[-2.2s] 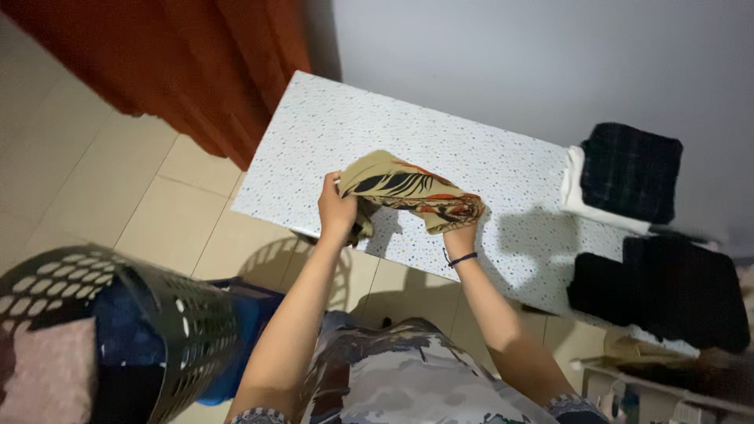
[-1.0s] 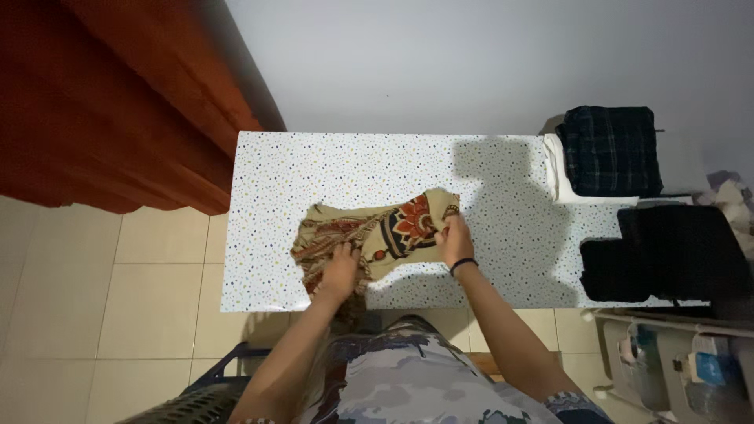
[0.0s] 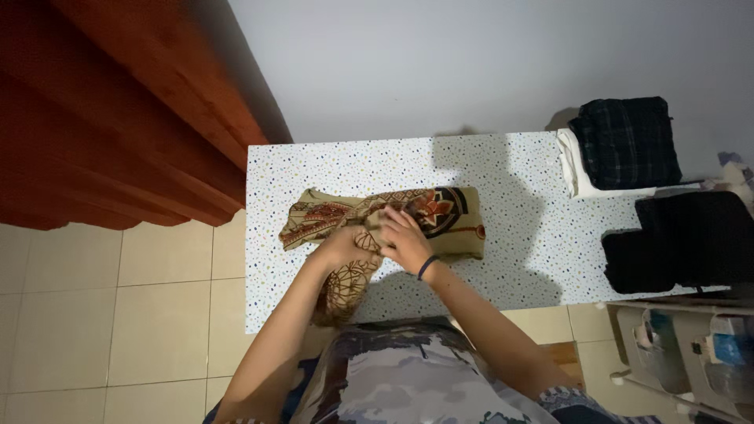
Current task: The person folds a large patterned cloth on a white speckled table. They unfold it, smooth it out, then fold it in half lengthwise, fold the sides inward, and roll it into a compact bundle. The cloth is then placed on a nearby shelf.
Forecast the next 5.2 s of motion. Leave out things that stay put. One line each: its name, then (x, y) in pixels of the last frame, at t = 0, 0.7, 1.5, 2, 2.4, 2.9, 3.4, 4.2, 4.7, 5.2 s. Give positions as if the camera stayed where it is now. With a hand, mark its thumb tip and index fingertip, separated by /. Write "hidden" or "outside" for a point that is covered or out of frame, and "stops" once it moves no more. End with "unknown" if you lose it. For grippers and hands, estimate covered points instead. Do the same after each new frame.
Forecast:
tan dreamcatcher-print cloth: (377, 230) (383, 236) (357, 228) (359, 234) (350, 230) (349, 238) (366, 228) (363, 217) (366, 215) (380, 219)
left hand: (373, 258)/(374, 232) (379, 232)/(368, 229) (415, 188)/(426, 170) (387, 238)/(363, 214) (386, 233)/(386, 242) (427, 238)/(412, 213) (383, 238)/(379, 229) (402, 251)/(401, 228) (384, 215)/(387, 203) (385, 222)/(390, 207)
right hand: (379, 248)/(382, 238) (428, 241)/(432, 232) (398, 234)/(403, 224) (440, 214)/(439, 215) (418, 232)/(423, 230) (429, 208)/(433, 201) (499, 170)/(522, 159) (485, 198)/(475, 185) (455, 210)/(463, 175) (445, 210)/(444, 194)

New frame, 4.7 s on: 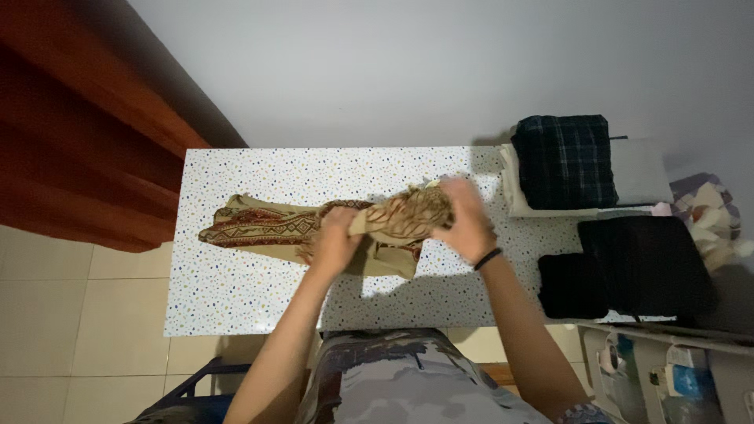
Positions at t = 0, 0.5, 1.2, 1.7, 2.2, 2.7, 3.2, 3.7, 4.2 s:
tan dreamcatcher-print cloth: (342, 230) (356, 233) (357, 227) (359, 227) (360, 228) (360, 228) (364, 227) (370, 221) (357, 217)
left hand: (360, 230)/(363, 218) (361, 237)/(366, 222) (334, 218)/(338, 207) (347, 222)/(349, 210) (367, 217)/(368, 210) (401, 229)/(380, 185) (417, 240)/(398, 192) (357, 219)/(349, 215) (361, 204)/(362, 204)
right hand: (431, 227)/(439, 192) (422, 226)/(421, 210) (455, 214)/(456, 207) (463, 241)/(471, 216) (444, 254)/(462, 198) (430, 193)/(426, 199) (429, 191)/(428, 202) (509, 165)/(497, 165) (427, 205)/(452, 166)

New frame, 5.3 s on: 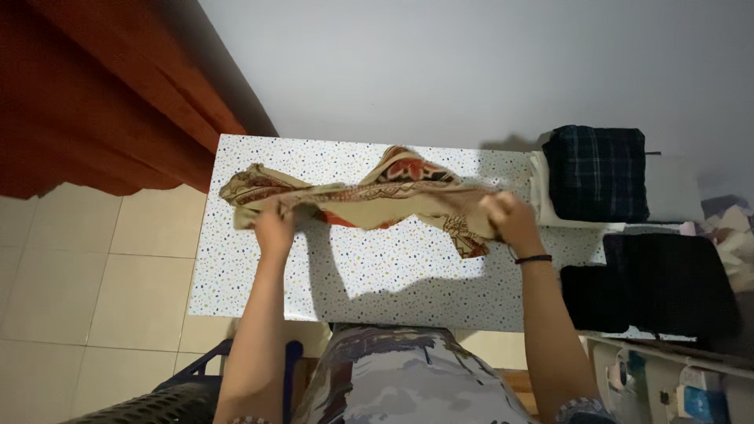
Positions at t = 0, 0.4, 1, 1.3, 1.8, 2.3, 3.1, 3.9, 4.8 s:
tan dreamcatcher-print cloth: (371, 203) (374, 227) (380, 175) (381, 145) (378, 114) (372, 150) (370, 183) (378, 196) (377, 194)
left hand: (288, 211)/(281, 199) (297, 264)/(295, 247) (299, 172)/(308, 176) (289, 122)/(302, 123) (279, 117)/(277, 90) (248, 152)/(256, 141) (255, 222)/(254, 221) (318, 228)/(313, 224) (330, 265)/(339, 246)
right hand: (485, 204)/(489, 202) (463, 269)/(474, 266) (457, 185)/(455, 187) (468, 133)/(461, 139) (506, 126)/(506, 106) (495, 166)/(494, 154) (480, 228)/(480, 223) (470, 251)/(471, 242) (457, 264)/(465, 255)

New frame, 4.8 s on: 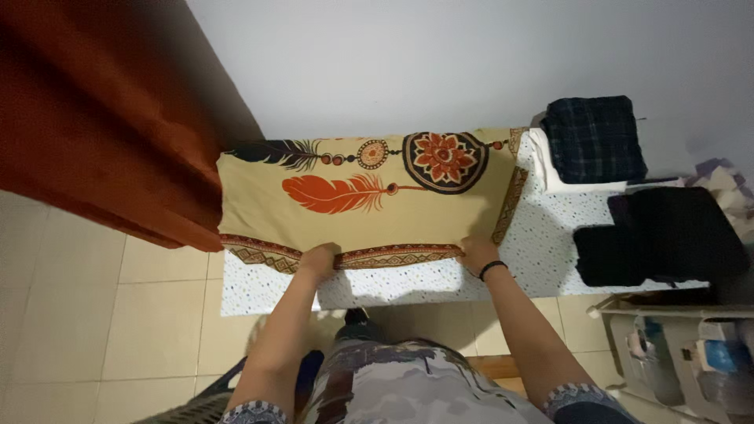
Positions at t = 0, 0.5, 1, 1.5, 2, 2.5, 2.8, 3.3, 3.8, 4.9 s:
tan dreamcatcher-print cloth: (371, 197) (363, 205) (359, 204) (357, 206) (363, 205) (359, 205) (359, 208) (362, 219) (361, 229) (342, 226)
left hand: (331, 271)/(338, 252) (325, 293)/(333, 275) (368, 299)/(365, 264) (405, 268)/(401, 249) (420, 286)/(411, 254) (420, 273)/(418, 258) (419, 288)/(420, 277) (401, 299)/(396, 289) (434, 277)/(429, 267) (481, 237)/(469, 241)
right hand: (457, 258)/(464, 249) (455, 280)/(459, 270) (452, 284)/(450, 269) (448, 279)/(449, 267) (451, 266)/(452, 260) (440, 265)/(446, 256) (475, 252)/(473, 249) (509, 251)/(510, 251) (506, 300)/(514, 290) (485, 257)/(491, 252)

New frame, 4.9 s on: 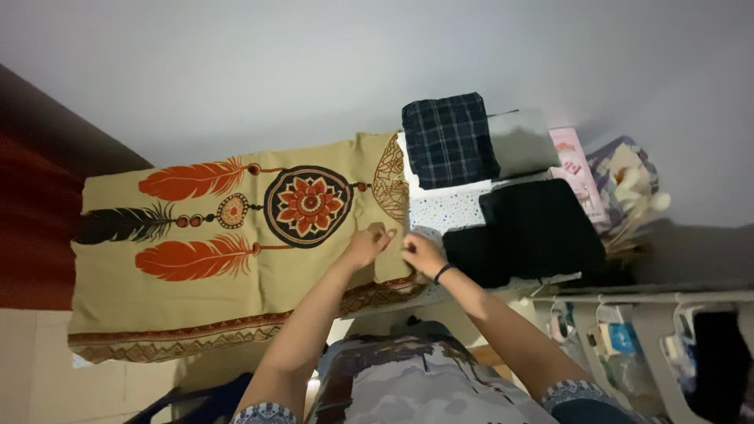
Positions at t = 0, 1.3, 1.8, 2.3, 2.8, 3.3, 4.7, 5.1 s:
tan dreamcatcher-print cloth: (250, 239) (251, 230) (251, 233) (259, 238) (258, 235) (260, 238) (276, 217) (278, 214)
left hand: (391, 234)/(384, 239) (370, 249)/(368, 252) (382, 252)/(381, 251) (432, 281)/(432, 277) (372, 266)/(363, 261) (361, 319)/(363, 288) (302, 287)/(297, 288) (306, 278)/(306, 266)
right hand: (402, 252)/(407, 247) (395, 159)/(386, 161) (411, 102)/(410, 98) (397, 187)/(391, 188) (415, 248)/(413, 238) (389, 312)/(383, 293) (412, 269)/(416, 254) (380, 275)/(378, 262)

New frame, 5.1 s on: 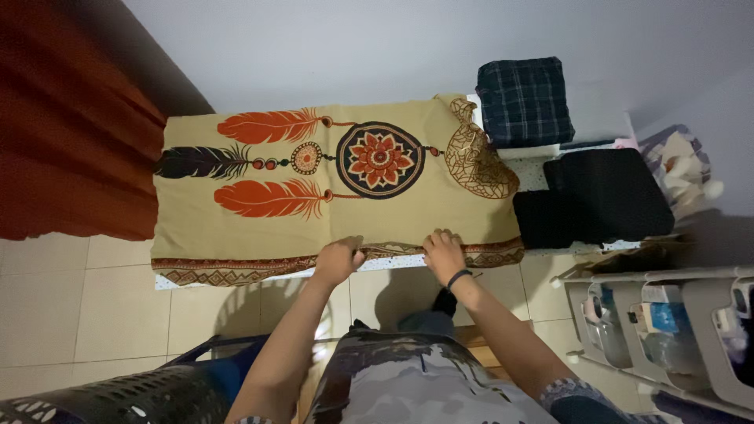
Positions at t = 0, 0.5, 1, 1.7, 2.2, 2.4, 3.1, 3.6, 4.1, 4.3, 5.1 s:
tan dreamcatcher-print cloth: (332, 188) (337, 188) (341, 180) (348, 174) (349, 171) (346, 167) (342, 169) (331, 169) (331, 178) (332, 178) (340, 178)
left hand: (360, 254)/(359, 243) (333, 255)/(338, 246) (323, 251)/(318, 241) (328, 249)/(327, 245) (331, 243)/(326, 237) (322, 229)/(314, 228) (304, 166)/(293, 163) (348, 180)/(327, 154) (324, 222)/(338, 189) (313, 221)/(313, 191) (324, 232)/(318, 203)
right hand: (429, 256)/(428, 243) (470, 250)/(474, 249) (467, 252)/(473, 241) (488, 245)/(490, 249) (494, 239)/(499, 245) (494, 224)/(496, 216) (479, 165)/(488, 160) (416, 201)/(413, 185) (410, 217)/(398, 198) (412, 218)/(399, 199) (421, 229)/(407, 210)

